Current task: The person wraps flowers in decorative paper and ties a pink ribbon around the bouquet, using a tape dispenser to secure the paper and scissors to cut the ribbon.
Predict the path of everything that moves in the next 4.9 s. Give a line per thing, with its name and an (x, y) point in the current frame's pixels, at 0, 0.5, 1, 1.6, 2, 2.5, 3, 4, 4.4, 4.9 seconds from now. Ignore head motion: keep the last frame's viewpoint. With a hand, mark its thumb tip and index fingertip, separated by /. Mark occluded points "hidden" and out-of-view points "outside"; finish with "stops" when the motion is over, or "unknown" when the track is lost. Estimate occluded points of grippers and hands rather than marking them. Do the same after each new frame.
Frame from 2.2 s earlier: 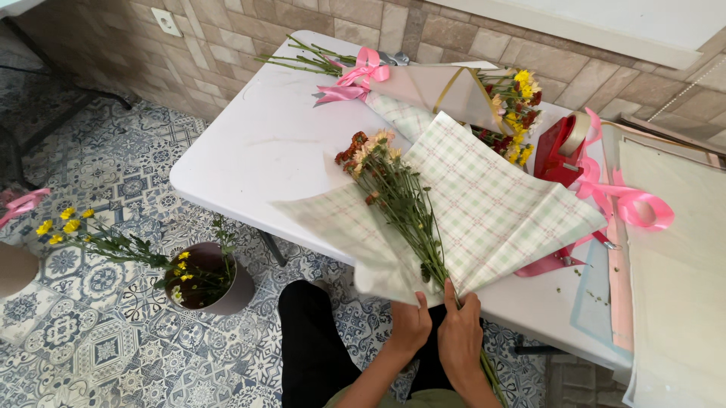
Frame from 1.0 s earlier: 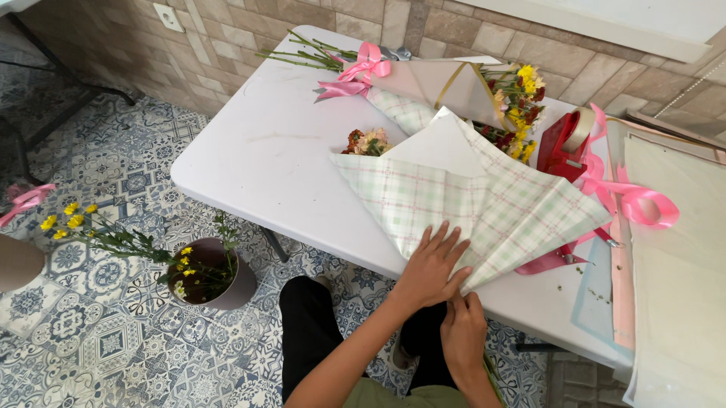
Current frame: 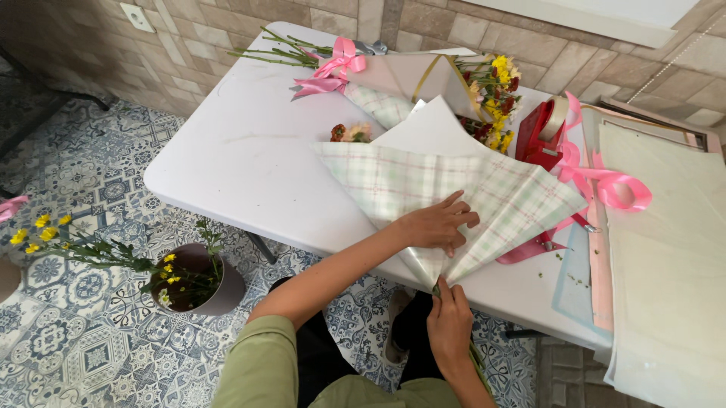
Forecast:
left hand: (454, 254)/(446, 244) (455, 237)/(430, 227) (435, 261)/(436, 229) (436, 257)/(432, 232) (428, 258)/(423, 227) (424, 246)/(420, 221) (420, 244)/(412, 211) (409, 238)/(402, 192) (407, 242)/(396, 180) (404, 236)/(395, 180)
right hand: (438, 297)/(441, 276) (438, 296)/(439, 275) (435, 297)/(437, 276) (441, 233)/(449, 221) (426, 213)/(441, 209) (430, 227)/(438, 224) (427, 234)/(416, 204) (423, 253)/(438, 228) (422, 259)/(427, 243) (419, 255)/(411, 239)

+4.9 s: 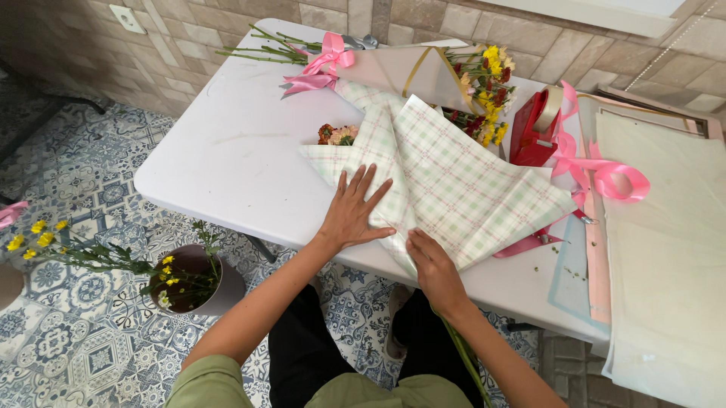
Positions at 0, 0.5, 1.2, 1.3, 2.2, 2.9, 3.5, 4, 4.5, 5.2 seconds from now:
green and pink plaid bouquet wrapping paper: (429, 187) (430, 186) (432, 187) (432, 187) (439, 185) (359, 179) (345, 202) (345, 204) (343, 200) (341, 205)
left hand: (399, 234)/(389, 177) (402, 224)/(393, 183) (406, 226)/(402, 186) (405, 226)/(404, 189) (404, 226)/(398, 195) (400, 225)/(389, 196) (368, 223)/(367, 200) (318, 251)/(325, 227) (274, 259)/(288, 234) (245, 173)/(258, 154)
right hand: (415, 253)/(406, 237) (401, 268)/(402, 241) (405, 267)/(401, 242) (416, 263)/(420, 236) (526, 213)/(531, 201) (385, 246)/(381, 246) (348, 263)/(347, 254) (345, 273)/(336, 264) (382, 243)/(386, 234) (408, 271)/(384, 234)

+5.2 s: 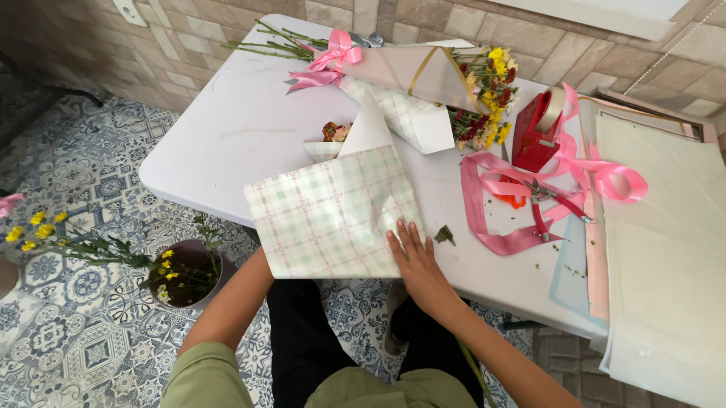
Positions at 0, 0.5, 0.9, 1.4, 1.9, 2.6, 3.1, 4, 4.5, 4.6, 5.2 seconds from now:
green and pink plaid bouquet wrapping paper: (346, 206) (350, 207) (353, 206) (354, 204) (355, 201) (369, 189) (379, 190) stops
left hand: (251, 172)/(264, 154) (369, 239)/(369, 209) (384, 213)/(387, 179) (392, 219)/(395, 192) (416, 224)/(389, 212) (388, 234)/(396, 206) (395, 186)/(411, 172) (384, 195)/(411, 165) (340, 152)/(303, 102) (338, 181)/(309, 113) (342, 187)/(330, 137)
right hand: (412, 272)/(388, 235) (415, 273)/(390, 239) (421, 276)/(391, 238) (403, 276)/(392, 242) (408, 263)/(399, 249) (417, 254)/(421, 256) (419, 271)/(422, 258) (423, 281)/(422, 248) (420, 280)/(410, 246) stops

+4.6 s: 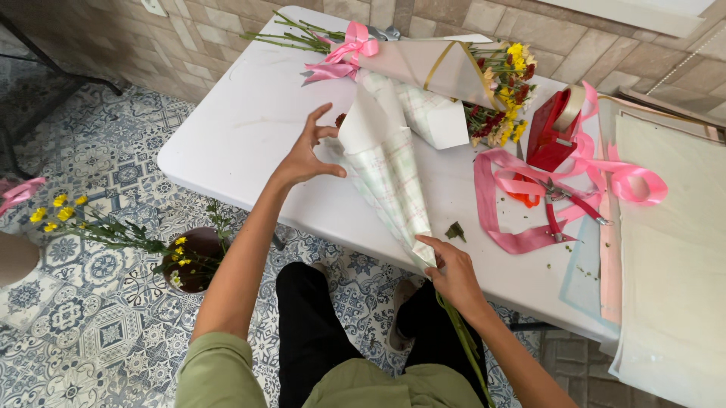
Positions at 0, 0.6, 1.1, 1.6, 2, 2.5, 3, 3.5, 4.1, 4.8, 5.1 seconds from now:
left hand: (350, 168)/(323, 100) (353, 175)/(344, 124) (348, 174)/(331, 146) (374, 189)/(395, 191) (408, 202)/(414, 185) (406, 205)/(423, 187) (401, 232)/(424, 193) (396, 231)/(422, 188) (398, 232)/(418, 192) (412, 211)/(416, 187) (408, 221)/(418, 188)
right hand: (428, 271)/(418, 236) (429, 271)/(423, 237) (431, 271)/(429, 237) (432, 271)/(430, 237) (431, 272)/(429, 240) (410, 265)/(417, 227) (416, 265)/(419, 232) (432, 281)/(437, 249) (419, 270)/(432, 247) (404, 258)/(421, 223) (419, 277)/(435, 244)

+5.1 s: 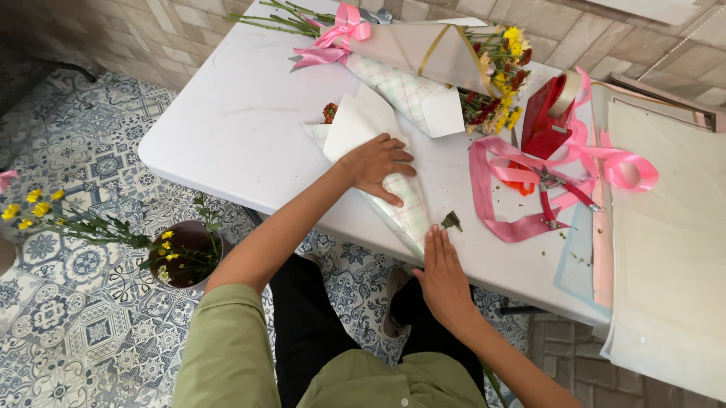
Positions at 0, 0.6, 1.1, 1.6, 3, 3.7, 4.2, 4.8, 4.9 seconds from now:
strip of clear tape: hidden hidden hidden hidden hidden hidden (576, 117) (565, 137) (564, 137)
right hand: (414, 267)/(429, 233) (429, 273)/(437, 257) (437, 264)/(437, 257) (436, 256)/(439, 255) (450, 225)/(455, 199) (565, 120)/(573, 129) (580, 116)/(590, 127) (563, 138)/(567, 141) (563, 139)/(568, 144)

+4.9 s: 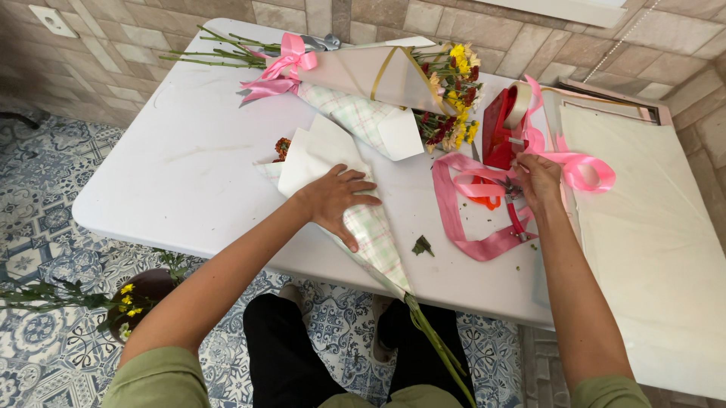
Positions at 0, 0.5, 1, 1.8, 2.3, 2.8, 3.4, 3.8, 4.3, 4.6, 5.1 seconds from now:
strip of clear tape: (516, 151) (514, 153) (524, 162) (376, 261) (377, 260) (378, 254) hidden hidden hidden hidden hidden
strip of clear tape: hidden hidden hidden hidden hidden hidden hidden hidden (520, 129) (516, 131) (514, 148)
right hand: (515, 153)/(520, 157) (511, 160)/(516, 158) (527, 168)/(532, 161) (373, 265)/(374, 260) (370, 268)/(372, 267) (375, 259)/(385, 252) (508, 178)/(508, 184) (515, 126)/(522, 134) (521, 128)/(524, 134) (518, 134)/(519, 141) (511, 149)/(515, 153)

